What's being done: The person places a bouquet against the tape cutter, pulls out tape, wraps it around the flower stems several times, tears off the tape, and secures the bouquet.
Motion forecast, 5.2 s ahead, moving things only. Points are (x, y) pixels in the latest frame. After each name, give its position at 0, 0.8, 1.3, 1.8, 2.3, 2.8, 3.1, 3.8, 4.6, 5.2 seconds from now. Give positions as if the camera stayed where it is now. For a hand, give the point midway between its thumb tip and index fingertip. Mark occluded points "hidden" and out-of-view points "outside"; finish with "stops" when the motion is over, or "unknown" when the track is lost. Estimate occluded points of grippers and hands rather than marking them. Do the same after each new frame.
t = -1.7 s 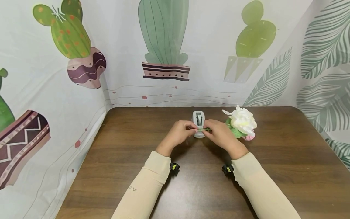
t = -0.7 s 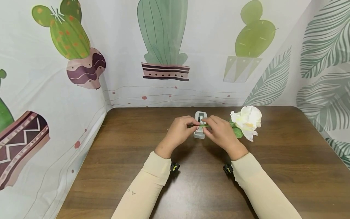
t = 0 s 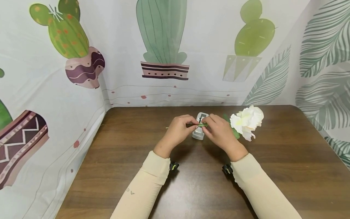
bouquet of white and pink flowers: (237, 125) (239, 128) (240, 128) (240, 129) (239, 130) (240, 133) (240, 135) (240, 140) (239, 140) (240, 137)
left hand: (194, 125) (194, 128) (194, 128) (193, 129) (192, 129) (195, 132) (196, 133) (194, 138) stops

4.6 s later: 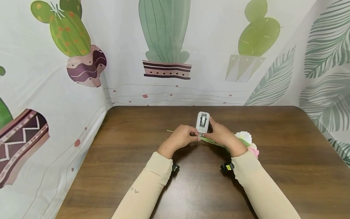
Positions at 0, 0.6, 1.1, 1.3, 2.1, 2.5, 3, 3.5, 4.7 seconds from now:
bouquet of white and pink flowers: (241, 141) (242, 138) (243, 136) stops
right hand: (202, 125) (202, 124) (203, 124) (202, 126) (205, 128) (203, 132) stops

